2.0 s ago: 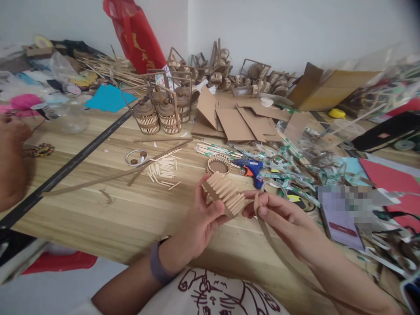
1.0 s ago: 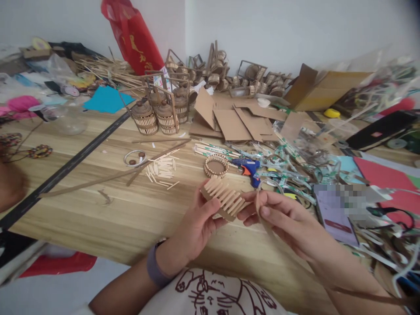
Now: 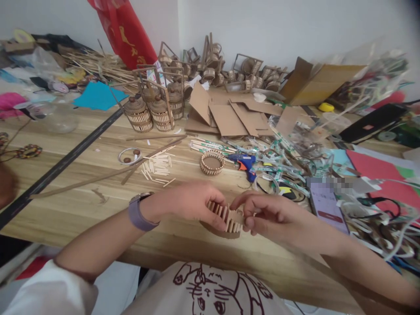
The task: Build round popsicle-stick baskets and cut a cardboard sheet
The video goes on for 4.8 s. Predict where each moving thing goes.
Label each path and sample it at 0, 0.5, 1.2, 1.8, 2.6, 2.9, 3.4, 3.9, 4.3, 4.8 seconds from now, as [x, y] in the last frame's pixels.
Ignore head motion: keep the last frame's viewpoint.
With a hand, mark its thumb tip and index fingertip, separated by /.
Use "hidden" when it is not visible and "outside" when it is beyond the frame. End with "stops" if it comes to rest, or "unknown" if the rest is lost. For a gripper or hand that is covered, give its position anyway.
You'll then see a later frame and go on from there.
round stick basket: [224, 219] [222, 229] [221, 233] [222, 235] [223, 240] [224, 238] [224, 231] [226, 231] [227, 226] [231, 230]
long brown cardboard strip: [238, 217] [231, 223] [232, 225] [233, 228] [236, 232] [239, 233] [243, 238] [239, 239] [236, 236] [237, 235]
left hand: [229, 232]/[222, 224] [234, 249]/[223, 234] [238, 240]/[219, 235] [238, 236]/[223, 235] [235, 235]/[224, 240] [233, 232]/[218, 239] [230, 232]/[219, 243] [237, 240]/[224, 253] [231, 235]/[222, 247] [237, 236]/[229, 244]
right hand: [241, 218]/[250, 230] [236, 221]/[248, 234] [235, 225]/[246, 236] [236, 226]/[241, 236] [236, 236]/[245, 242] [244, 235]/[245, 239] [247, 233]/[242, 219] [239, 234]/[232, 237] [241, 228]/[238, 237] [235, 235]/[234, 242]

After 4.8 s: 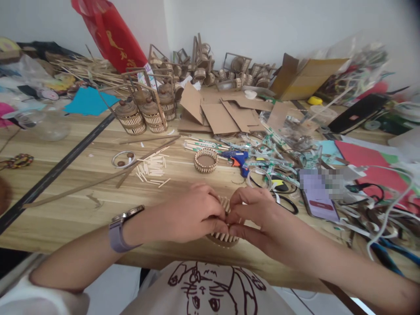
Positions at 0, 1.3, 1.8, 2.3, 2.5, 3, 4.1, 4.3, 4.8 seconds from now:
round stick basket: [223, 224] [226, 211] [225, 207] [224, 205] [226, 208] [226, 210] [222, 220] [223, 219] [224, 210]
long brown cardboard strip: [230, 227] [234, 219] [248, 217] [237, 214] [235, 215] [231, 217] [230, 226] [231, 224] [253, 224]
left hand: [229, 229]/[222, 237] [232, 224]/[225, 229] [228, 217]/[221, 230] [223, 214]/[217, 228] [225, 218]/[217, 232] [225, 220]/[222, 227] [219, 222]/[215, 238] [224, 225]/[223, 228] [225, 216]/[217, 228]
right hand: [228, 228]/[227, 235] [238, 216]/[237, 227] [242, 221]/[237, 209] [244, 213]/[236, 208] [243, 211]/[234, 212] [239, 212]/[237, 223] [238, 220]/[235, 229] [238, 223]/[237, 233] [247, 230]/[241, 221]

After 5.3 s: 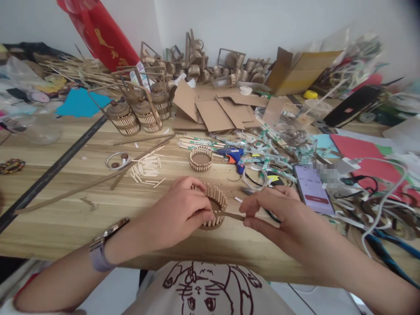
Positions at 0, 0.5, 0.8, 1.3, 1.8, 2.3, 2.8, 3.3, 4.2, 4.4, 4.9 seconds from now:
round stick basket: [213, 207] [214, 224] [214, 221] [210, 208] [214, 215] [209, 215] [206, 198] [208, 200] [207, 202] [207, 201] [206, 198]
long brown cardboard strip: [233, 216] [225, 229] [221, 227] [230, 218] [226, 220] [220, 222] hidden hidden hidden hidden hidden
left hand: [213, 215]/[206, 227] [214, 232]/[206, 245] [212, 231]/[209, 234] [212, 219]/[203, 230] [212, 232]/[199, 243] [203, 226]/[193, 232] [194, 207]/[197, 209] [208, 217]/[210, 216] [212, 217]/[207, 222] [210, 215]/[208, 219] [210, 212]/[209, 216]
right hand: [245, 216]/[244, 217] [237, 212]/[223, 220] [233, 214]/[232, 227] [239, 219]/[242, 211] [238, 207]/[237, 215] [244, 200]/[229, 187] [220, 200]/[215, 205] [221, 205]/[215, 208] [222, 209]/[216, 210] [220, 209]/[214, 209] [218, 208]/[213, 210]

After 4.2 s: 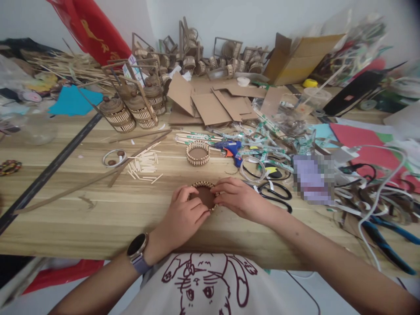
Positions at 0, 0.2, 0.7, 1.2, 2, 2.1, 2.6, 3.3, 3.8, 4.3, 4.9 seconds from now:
round stick basket: [205, 196] [204, 195] [204, 192] [203, 193] [203, 192] [203, 193] [204, 192] [206, 196] [205, 197] [193, 191] [180, 161]
smaller round stick basket: [198, 153] [198, 153] [198, 153] [198, 153] [198, 153] [198, 153] [198, 153] [198, 153] [198, 153] [198, 153] [204, 145]
left hand: [209, 210]/[205, 215] [208, 208]/[206, 212] [207, 206]/[206, 209] [207, 206]/[206, 211] [201, 204]/[201, 208] [201, 203]/[200, 209] [194, 200]/[196, 203] [201, 200]/[201, 203] [199, 204]/[200, 210] [187, 203]/[187, 210] [173, 167]/[177, 171]
right hand: [219, 202]/[214, 203] [217, 202]/[212, 203] [215, 201]/[211, 203] [214, 203]/[209, 203] [210, 203]/[209, 203] [210, 202]/[210, 205] [214, 200]/[210, 201] [212, 200]/[214, 203] [212, 202]/[213, 207] [206, 183]/[201, 172] [209, 155]/[208, 158]

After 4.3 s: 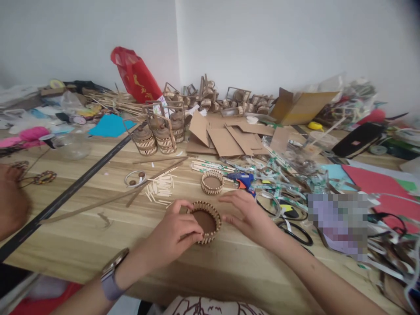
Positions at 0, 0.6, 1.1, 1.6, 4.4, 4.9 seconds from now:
round stick basket: [204, 221] [188, 183] [199, 196] [194, 190] stops
smaller round stick basket: [212, 182] [218, 175] [182, 157] hidden [164, 161] [164, 161]
large cardboard sheet: [200, 149] [200, 149] [200, 149] [200, 149] hidden [227, 130]
stack of cardboard scraps: [231, 138] [231, 138] [231, 138] [231, 138] [249, 117] [252, 120]
left hand: [204, 234]/[202, 242] [190, 193]/[192, 198] [200, 209]/[198, 214] [195, 205]/[194, 207] unknown
right hand: [221, 214]/[216, 202] [223, 185]/[221, 188] [188, 165]/[188, 167] unknown

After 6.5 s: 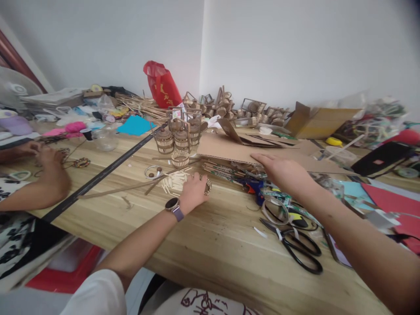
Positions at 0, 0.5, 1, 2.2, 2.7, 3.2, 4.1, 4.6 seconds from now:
round stick basket: [205, 186] [154, 184] hidden [155, 193] stops
large cardboard sheet: [256, 154] [245, 183] [247, 175] [257, 156] [256, 156] [249, 166] [237, 187] [231, 195]
dark pen: hidden hidden hidden hidden hidden hidden [340, 279] [297, 174]
left hand: [206, 198]/[208, 180] [161, 192]/[156, 174] [199, 200]/[199, 169] [234, 157]/[238, 159] [231, 161]/[239, 163] [225, 180]/[235, 181] [212, 212]/[227, 205] [213, 229]/[225, 225]
right hand: [269, 167]/[251, 155] [251, 209]/[237, 195] [255, 189]/[248, 188] [271, 202]/[275, 199] unknown

